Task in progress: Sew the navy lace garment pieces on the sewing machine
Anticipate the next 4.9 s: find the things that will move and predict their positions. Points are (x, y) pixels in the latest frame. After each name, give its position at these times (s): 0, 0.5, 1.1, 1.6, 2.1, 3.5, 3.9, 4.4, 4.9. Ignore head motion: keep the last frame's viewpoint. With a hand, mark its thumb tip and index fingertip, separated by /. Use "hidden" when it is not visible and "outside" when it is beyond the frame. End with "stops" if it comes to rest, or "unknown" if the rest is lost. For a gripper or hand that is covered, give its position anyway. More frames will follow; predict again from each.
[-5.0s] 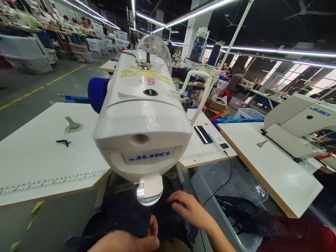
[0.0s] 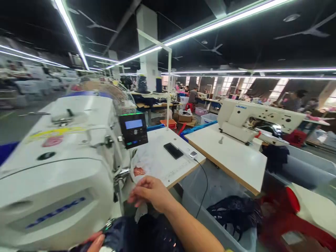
right hand: (133, 191)/(137, 189) (119, 216)/(125, 214) (112, 230)/(105, 235) (103, 234)/(109, 215) (121, 218)/(118, 218) (127, 219)/(125, 216) (124, 221)/(125, 220) (117, 225)/(121, 224) (119, 223)/(122, 219)

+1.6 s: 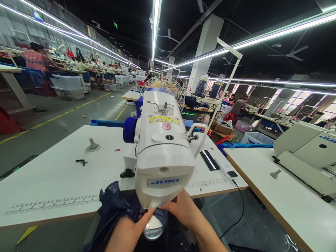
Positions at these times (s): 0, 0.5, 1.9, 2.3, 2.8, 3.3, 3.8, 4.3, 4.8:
navy lace garment pieces: (138, 223) (141, 225) (148, 228) (140, 232) (136, 237) (148, 246) outside outside (147, 244)
left hand: (152, 205)/(146, 204) (150, 206)/(148, 205) (148, 204)/(147, 201) (137, 204)/(139, 204) (127, 208)/(127, 202) unknown
right hand: (158, 205)/(161, 191) (169, 200)/(166, 198) (171, 204)/(171, 200) (169, 203)/(169, 203) (165, 204)/(167, 205) (168, 204)/(169, 202) (185, 239)/(183, 234) (172, 242)/(161, 239) (166, 224)/(169, 230)

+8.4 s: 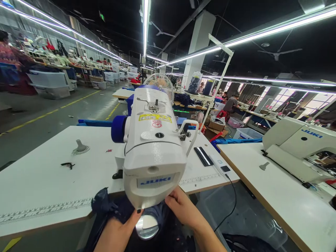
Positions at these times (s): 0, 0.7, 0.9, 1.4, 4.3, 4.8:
navy lace garment pieces: (141, 230) (142, 232) (141, 234) (140, 235) outside outside
left hand: (140, 203)/(138, 197) (135, 203)/(135, 198) (135, 203)/(135, 196) (135, 203)/(134, 198) (123, 227)/(136, 247) unknown
right hand: (164, 197)/(161, 193) (165, 202)/(163, 197) (166, 201)/(164, 197) (166, 202)/(165, 197) outside (164, 249)/(146, 239)

